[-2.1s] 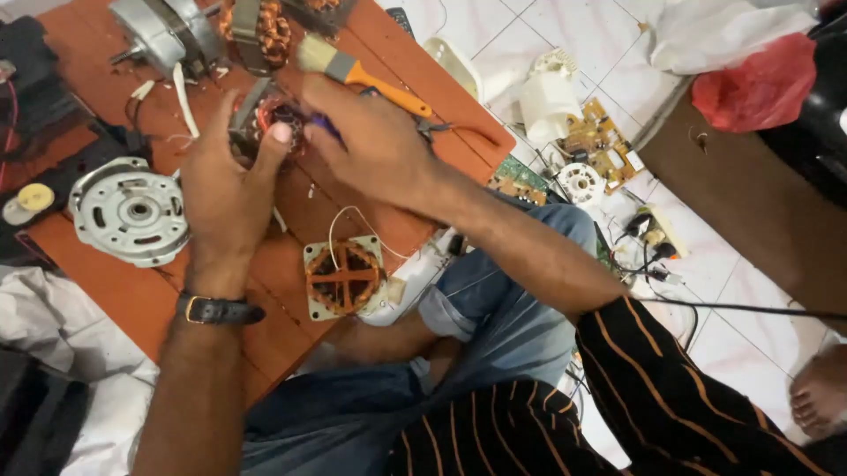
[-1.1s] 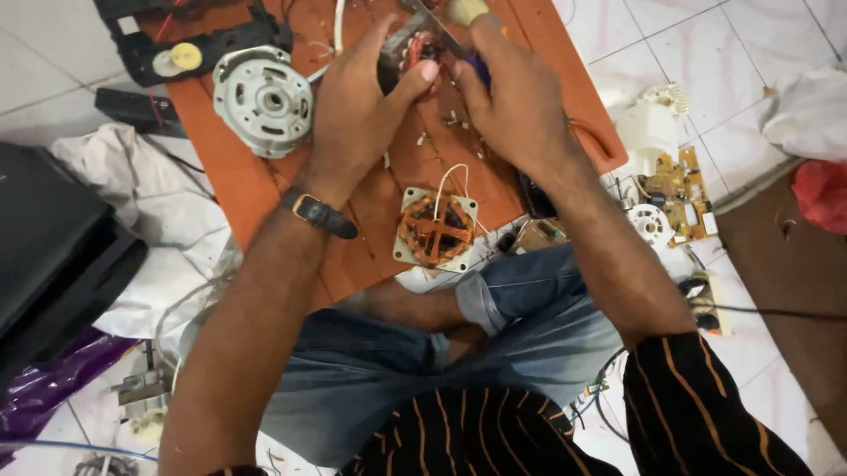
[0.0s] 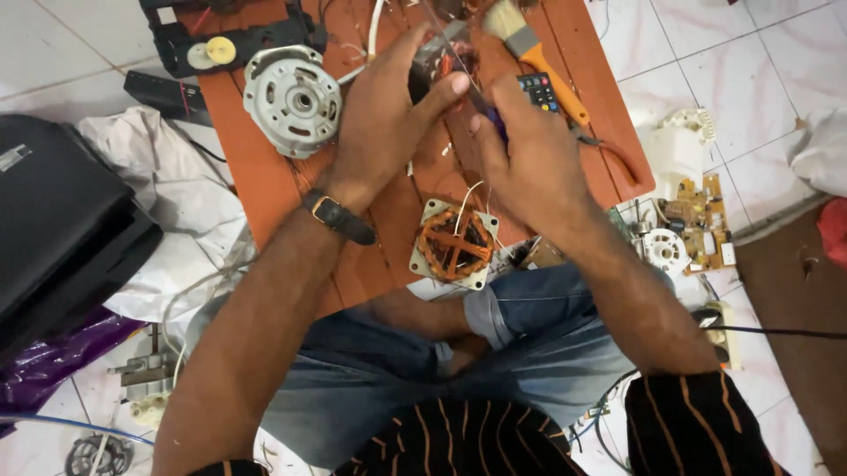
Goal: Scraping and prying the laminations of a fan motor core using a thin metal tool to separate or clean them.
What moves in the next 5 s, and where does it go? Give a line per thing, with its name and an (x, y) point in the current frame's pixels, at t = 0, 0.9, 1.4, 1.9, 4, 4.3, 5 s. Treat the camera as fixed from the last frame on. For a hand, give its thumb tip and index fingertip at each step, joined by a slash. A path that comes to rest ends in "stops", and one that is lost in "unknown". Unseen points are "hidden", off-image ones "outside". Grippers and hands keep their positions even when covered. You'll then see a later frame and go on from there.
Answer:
grey motor core with red copper windings: (442, 63) (446, 80) (441, 107) (449, 99) hidden hidden (406, 57)
long knife with purple handle: (470, 79) (619, 65) (606, 76) (598, 77) (623, 119) (605, 109) (551, 45)
left hand: (461, 85)/(430, 27) (464, 116)/(417, 25) (449, 80)/(426, 36) (463, 120)/(437, 28) unknown
right hand: (484, 125)/(494, 107) (610, 101)/(626, 60) (597, 129)/(615, 87) (595, 131)/(610, 96) (611, 134)/(641, 115) (597, 136)/(624, 106) (556, 88)/(565, 53)

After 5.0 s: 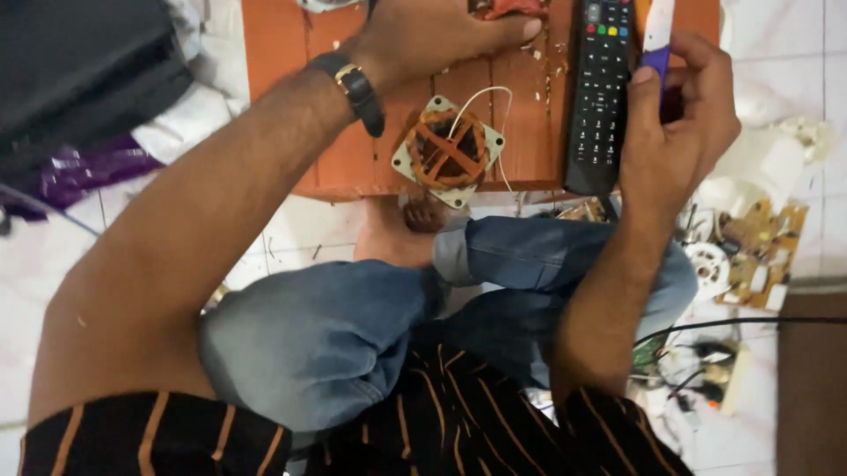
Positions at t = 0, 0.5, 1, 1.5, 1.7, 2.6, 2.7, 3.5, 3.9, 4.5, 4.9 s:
grey motor core with red copper windings: (510, 8) outside (507, 22) (512, 37) (516, 39) (538, 41) (540, 42) (525, 58) (539, 55) stops
long knife with purple handle: (658, 29) (662, 25) (650, 50) (679, 44) (677, 51) (709, 39) (675, 19) outside outside outside (567, 4)
left hand: (526, 25)/(472, 19) (538, 22)/(536, 5) (527, 63)/(497, 0) (528, 71)/(519, 9) (532, 77)/(521, 21) (547, 87)/(527, 20) (547, 90)/(517, 36) (540, 90)/(527, 39) (536, 91)/(531, 37) (546, 96)/(526, 51) (541, 102)/(528, 48)
right hand: (648, 75)/(669, 40) (648, 70)/(673, 42) (640, 111)/(672, 70) (659, 101)/(706, 63) (657, 107)/(701, 68) (692, 89)/(746, 45) (660, 62)/(701, 12) (557, 56)/(545, 7) (541, 69)/(534, 4) (564, 66)/outside (577, 61)/outside

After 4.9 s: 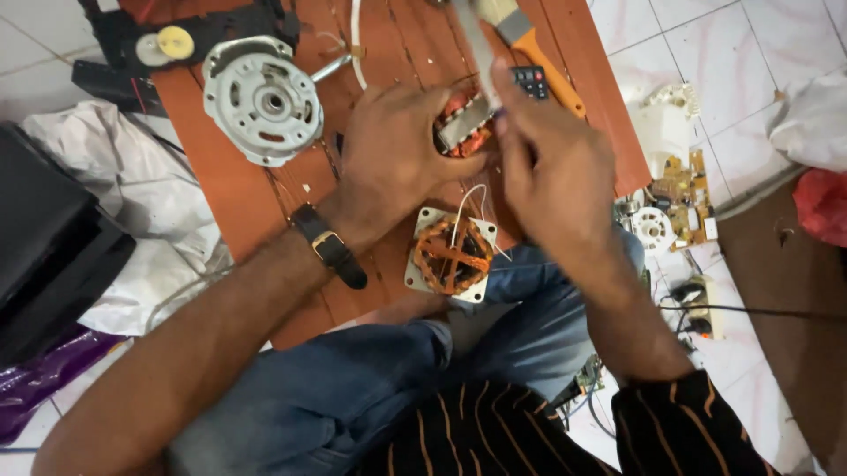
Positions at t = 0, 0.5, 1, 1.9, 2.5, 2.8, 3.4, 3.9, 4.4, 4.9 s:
long knife with purple handle: (487, 79) (465, 82) (440, 98) (528, 50) (468, 116) (468, 119) (458, 133) (481, 96) (469, 102) (450, 138)
left hand: (484, 159)/(456, 113) (480, 155)/(454, 111) (467, 159)/(451, 120) (489, 164)/(465, 95) (484, 167)/(465, 114) (488, 171)/(469, 106) (484, 163)/(473, 95) (494, 171)/(475, 105) (493, 168)/(464, 124) (490, 161)/(460, 86)
right hand: (511, 125)/(497, 67) (496, 141)/(476, 81) (473, 159)/(459, 105) (552, 98)/(550, 36) (496, 142)/(499, 126) (498, 149)/(499, 131) (493, 167)/(489, 147) (514, 130)/(509, 112) (509, 146)/(518, 168) (488, 166)/(487, 172)

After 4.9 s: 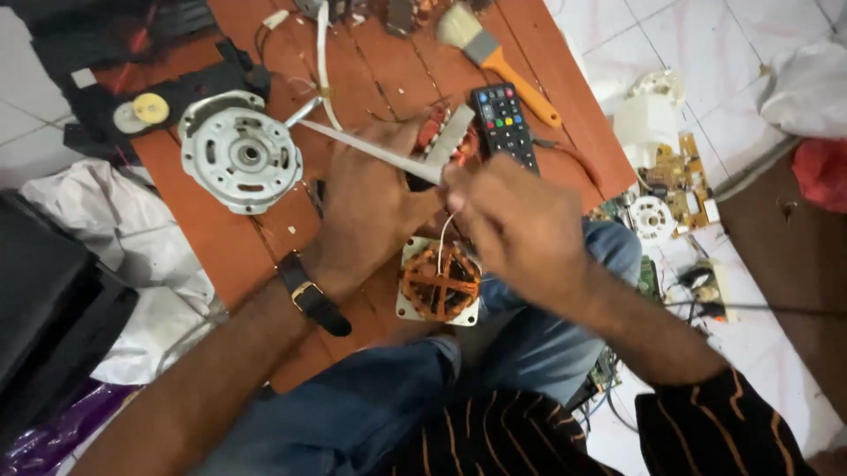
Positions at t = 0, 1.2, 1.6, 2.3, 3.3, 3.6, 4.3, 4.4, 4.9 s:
long knife with purple handle: (416, 168) (414, 163) (427, 160) (438, 125) (421, 165) (447, 119) (446, 124) (434, 158) (453, 111)
left hand: (462, 182)/(425, 114) (447, 184)/(439, 123) (458, 183)/(433, 126) (462, 189)/(435, 138) (460, 185)/(429, 113) (463, 190)/(443, 126) (469, 194)/(440, 151) (467, 199)/(443, 120) (467, 192)/(432, 125)
right hand: (457, 190)/(457, 196) (449, 186)/(442, 181) (468, 178)/(463, 158) (482, 166)/(482, 171) (461, 189)/(462, 197) (479, 162)/(478, 156) (487, 161)/(484, 167) (476, 181)/(470, 186) (488, 147)/(485, 128)

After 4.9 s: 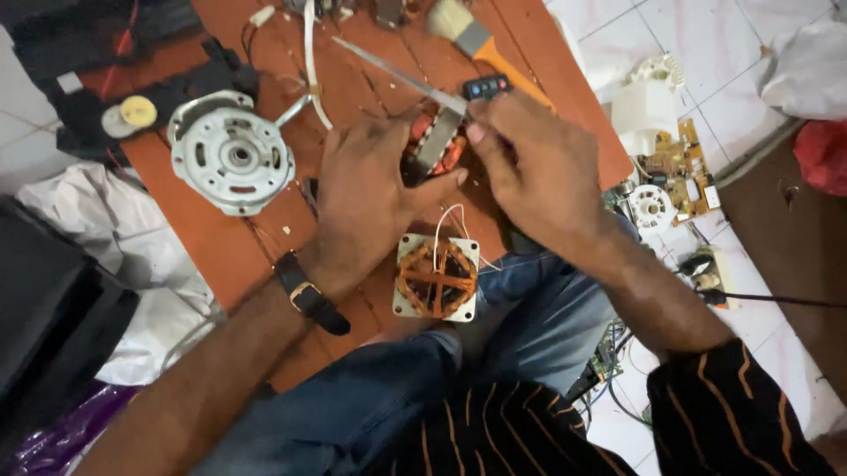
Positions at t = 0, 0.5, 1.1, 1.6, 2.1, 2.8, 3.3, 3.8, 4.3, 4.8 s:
long knife with purple handle: (443, 98) (424, 123) (441, 120) (436, 113) (413, 151) (415, 149) (416, 164) (550, 86) (637, 99) (629, 86)
left hand: (461, 180)/(423, 114) (458, 187)/(432, 113) (459, 176)/(426, 131) (463, 179)/(430, 144) (455, 183)/(427, 107) (452, 181)/(427, 116) (445, 179)/(429, 114) (460, 175)/(423, 113) (455, 192)/(423, 119) (447, 192)/(420, 90)
right hand: (480, 134)/(476, 115) (470, 171)/(467, 165) (476, 148)/(475, 137) (482, 160)/(474, 153) (455, 178)/(451, 171) (460, 180)/(457, 170) (455, 191)/(452, 174) (541, 87)/(537, 84) (649, 122)/(619, 115) (622, 132)/(598, 108)

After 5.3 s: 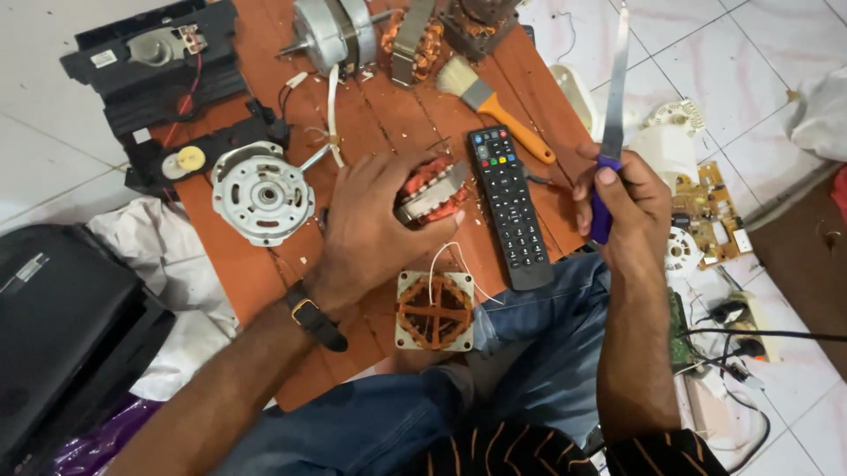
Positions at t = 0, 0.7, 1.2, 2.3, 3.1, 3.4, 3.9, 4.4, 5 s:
grey motor core with red copper windings: (431, 192) (436, 191) (445, 192) (448, 180) (444, 183) (451, 190) (455, 201) (449, 198) (446, 192)
left hand: (451, 221)/(434, 156) (459, 217)/(432, 151) (467, 221)/(436, 173) (455, 213)/(432, 162) (462, 221)/(431, 140) (455, 230)/(448, 142) (465, 254)/(461, 161) (462, 244)/(448, 158) (467, 234)/(448, 147)

